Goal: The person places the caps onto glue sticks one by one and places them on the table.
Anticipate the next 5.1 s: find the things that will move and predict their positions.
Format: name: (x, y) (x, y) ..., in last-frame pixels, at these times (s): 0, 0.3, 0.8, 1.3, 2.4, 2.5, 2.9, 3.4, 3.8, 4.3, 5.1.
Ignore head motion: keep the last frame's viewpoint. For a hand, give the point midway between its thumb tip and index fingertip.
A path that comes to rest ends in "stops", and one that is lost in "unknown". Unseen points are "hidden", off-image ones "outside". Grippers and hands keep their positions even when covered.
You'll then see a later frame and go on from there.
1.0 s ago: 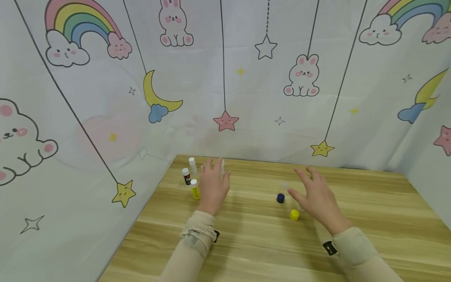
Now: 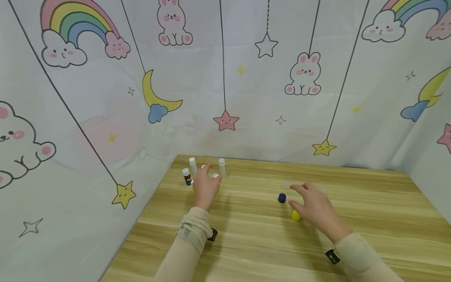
yellow glue stick: (216, 182) (216, 182) (216, 182) (216, 181) (217, 182) (217, 182) (221, 180) (226, 178) (232, 180) (240, 183) (255, 188)
yellow glue stick cap: (296, 215) (296, 215) (296, 215) (296, 212) (296, 213) (296, 213) (297, 212) (297, 213) (296, 211) (295, 205) (293, 197)
left hand: (215, 169) (214, 170) (213, 173) (216, 179) (217, 181) (217, 181) (220, 179) (226, 178) (230, 179) (238, 182) (251, 189)
right hand: (285, 193) (285, 201) (285, 207) (286, 210) (288, 211) (288, 211) (289, 210) (289, 211) (288, 208) (288, 204) (288, 197)

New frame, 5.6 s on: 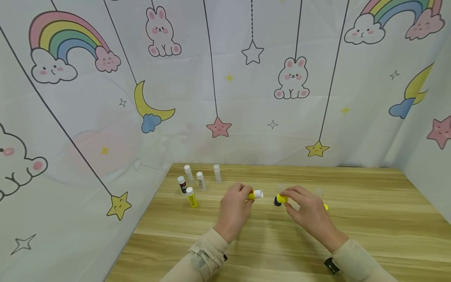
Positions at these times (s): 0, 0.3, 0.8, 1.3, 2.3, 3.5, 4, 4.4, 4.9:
yellow glue stick: (252, 195) (254, 197) (260, 198) (261, 198) (261, 199) (263, 200) stops
yellow glue stick cap: (282, 198) (278, 199) (277, 197) (276, 197) (274, 198) (273, 200) stops
left hand: (249, 196) (251, 197) (255, 197) (257, 198) (256, 199) (258, 200) (259, 201) stops
right hand: (278, 199) (275, 199) (274, 197) (273, 197) (271, 198) stops

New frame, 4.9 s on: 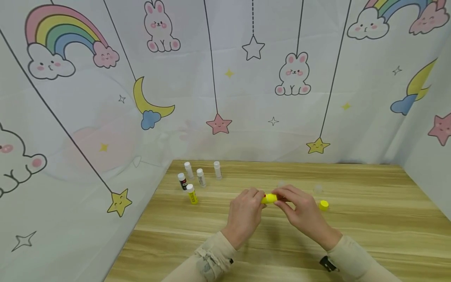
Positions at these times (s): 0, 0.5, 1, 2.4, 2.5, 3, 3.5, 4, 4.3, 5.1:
yellow glue stick: (264, 200) (264, 202) (263, 204) (287, 211) (289, 212) (300, 213) (318, 214) (338, 216) (348, 215) (371, 212)
yellow glue stick cap: (271, 198) (270, 200) (271, 201) (298, 205) (301, 205) (311, 207) (329, 208) (349, 209) (359, 209) (383, 206)
left hand: (260, 200) (260, 202) (260, 204) (217, 183) (214, 183) (202, 183) (195, 183) (194, 183) (193, 184) (192, 191)
right hand: (268, 198) (267, 198) (265, 199) (289, 205) (291, 205) (301, 207) (318, 207) (337, 208) (347, 207) (369, 204)

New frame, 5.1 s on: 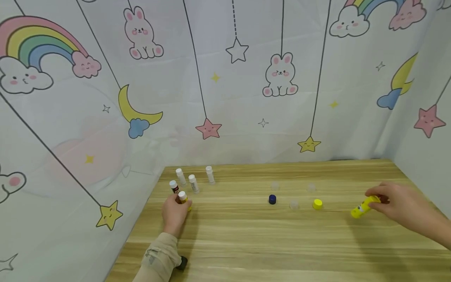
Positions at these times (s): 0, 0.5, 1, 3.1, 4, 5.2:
yellow glue stick: (362, 208) (382, 210) (391, 211) (398, 219) stops
yellow glue stick cap: (373, 201) (393, 202) (402, 204) (407, 210) hidden (408, 212)
yellow glue stick: (185, 201) (185, 200) (186, 199) (195, 188) stops
left hand: (184, 197) (185, 199) (186, 198) (194, 186) stops
right hand: (360, 201) (381, 200) (390, 202) (393, 206) (370, 195) (333, 196)

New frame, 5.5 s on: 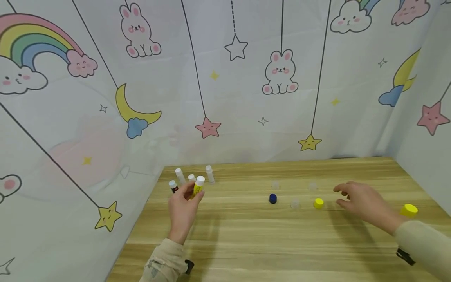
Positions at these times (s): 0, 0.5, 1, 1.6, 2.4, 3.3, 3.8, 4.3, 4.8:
yellow glue stick: (198, 187) (199, 188) (199, 188) (200, 188) (201, 189) (204, 191) (209, 192) (213, 191) (216, 192)
yellow glue stick cap: (319, 204) (319, 204) (319, 204) (318, 202) (320, 200) (314, 202) (308, 199) (303, 196) (299, 195)
left hand: (197, 186) (198, 186) (199, 186) (200, 187) (202, 187) (205, 190) (210, 189) (214, 189) (217, 190)
right hand: (329, 196) (321, 197) (314, 198) (310, 201) (311, 199) (306, 200) (301, 198) (297, 196) (293, 195)

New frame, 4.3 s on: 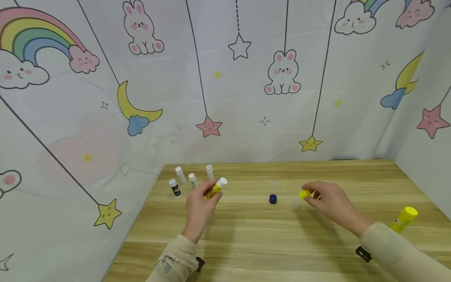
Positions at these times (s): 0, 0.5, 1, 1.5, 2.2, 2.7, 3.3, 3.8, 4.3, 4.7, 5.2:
yellow glue stick: (216, 189) (219, 190) (221, 190) (224, 189) (227, 190) (232, 189) (237, 190) (242, 191) (245, 192) (247, 193) (249, 194)
yellow glue stick cap: (304, 193) (301, 192) (296, 192) (293, 190) (285, 184) (280, 183) (276, 182) (271, 182) (267, 183) (264, 185) (261, 187)
left hand: (217, 186) (220, 187) (222, 187) (224, 188) (228, 187) (232, 188) (237, 188) (242, 190) (244, 191) (246, 193) (248, 193)
right hand: (298, 193) (294, 192) (290, 192) (287, 190) (279, 183) (275, 182) (271, 181) (265, 181) (261, 183) (258, 184) (257, 186)

